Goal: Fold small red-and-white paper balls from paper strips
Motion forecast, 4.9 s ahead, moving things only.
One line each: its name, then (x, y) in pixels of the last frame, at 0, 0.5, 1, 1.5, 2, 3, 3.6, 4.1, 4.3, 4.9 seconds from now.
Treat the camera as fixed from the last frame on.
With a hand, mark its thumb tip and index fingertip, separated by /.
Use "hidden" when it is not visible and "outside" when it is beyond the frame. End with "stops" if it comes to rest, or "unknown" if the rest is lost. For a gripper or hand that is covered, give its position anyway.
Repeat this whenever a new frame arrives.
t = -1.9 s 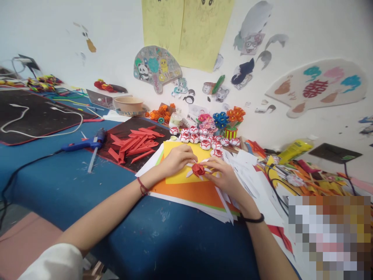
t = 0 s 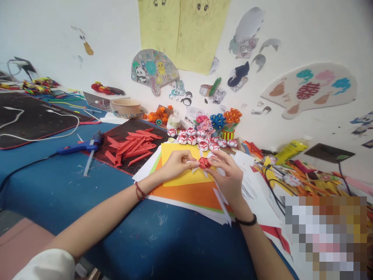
left hand: (201, 163)/(193, 166) (201, 163)/(193, 165) (202, 164)/(193, 166) (201, 162)/(192, 164) (202, 167)/(193, 167) (200, 166)/(198, 162) (194, 163)/(196, 162) (191, 157)/(193, 156) (196, 160)/(191, 160) (197, 168)/(192, 174)
right hand: (208, 167)/(207, 164) (207, 166)/(210, 156) (207, 164)/(210, 163) (206, 165)/(208, 165) (206, 166)/(211, 171) (208, 166)/(210, 162) (212, 164)/(208, 165) (206, 167)/(203, 168) (208, 165)/(208, 171) (203, 164)/(206, 166)

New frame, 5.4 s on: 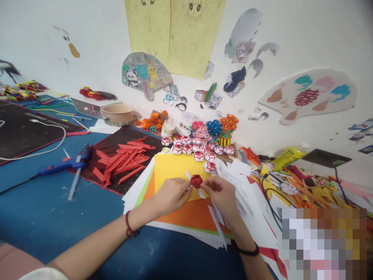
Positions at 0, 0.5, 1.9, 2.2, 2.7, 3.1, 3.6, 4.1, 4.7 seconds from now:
right hand: (201, 184)/(203, 186) (198, 185)/(201, 188) (211, 184)/(209, 186) (209, 179)/(210, 180) (201, 180)/(203, 182) (203, 180)/(204, 182) (208, 181)/(208, 183) (201, 182)/(201, 183) (199, 183)/(200, 186)

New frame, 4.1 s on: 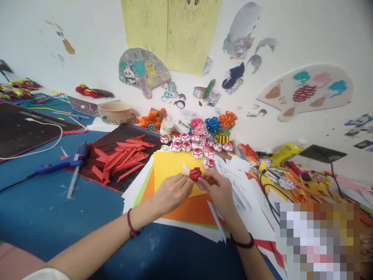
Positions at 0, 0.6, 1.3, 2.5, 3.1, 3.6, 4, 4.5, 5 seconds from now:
left hand: (191, 184)/(186, 191) (191, 184)/(187, 191) (194, 185)/(187, 192) (188, 179)/(184, 186) (189, 180)/(187, 185) (186, 180)/(188, 183) (184, 181)/(191, 181) (185, 180)/(190, 181) (188, 177)/(193, 167)

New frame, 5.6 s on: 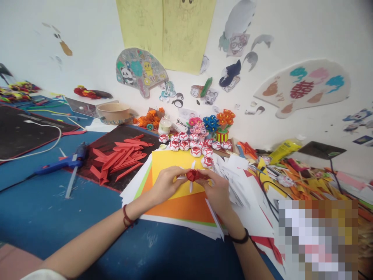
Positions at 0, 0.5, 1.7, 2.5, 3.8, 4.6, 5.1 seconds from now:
left hand: (187, 178)/(191, 173) (187, 182)/(191, 172) (190, 185)/(190, 181) (190, 183)/(190, 180) (189, 182)/(187, 182) (189, 184)/(184, 186) (191, 190)/(185, 191)
right hand: (197, 178)/(197, 173) (197, 180)/(196, 167) (194, 186)/(192, 181) (196, 183)/(192, 179) (194, 184)/(190, 184) (194, 186)/(193, 190) (196, 189)/(195, 196)

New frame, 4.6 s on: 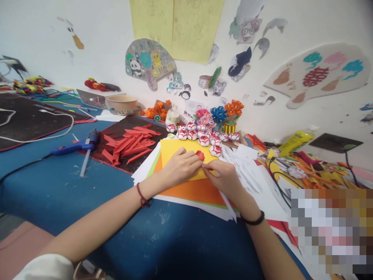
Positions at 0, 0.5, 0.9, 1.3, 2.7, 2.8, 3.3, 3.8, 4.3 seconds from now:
red-and-white woven paper ball: (200, 157) (201, 160) (201, 159) (203, 160) (204, 164) (204, 165) (200, 160) (196, 162) (195, 163)
left hand: (201, 165)/(195, 168) (203, 171)/(196, 173) (201, 167)/(198, 167) (202, 167)/(198, 169) (204, 169)/(203, 171) (205, 170)/(204, 171) (203, 159)/(198, 165) (199, 157)/(194, 162) (197, 156)/(192, 160)

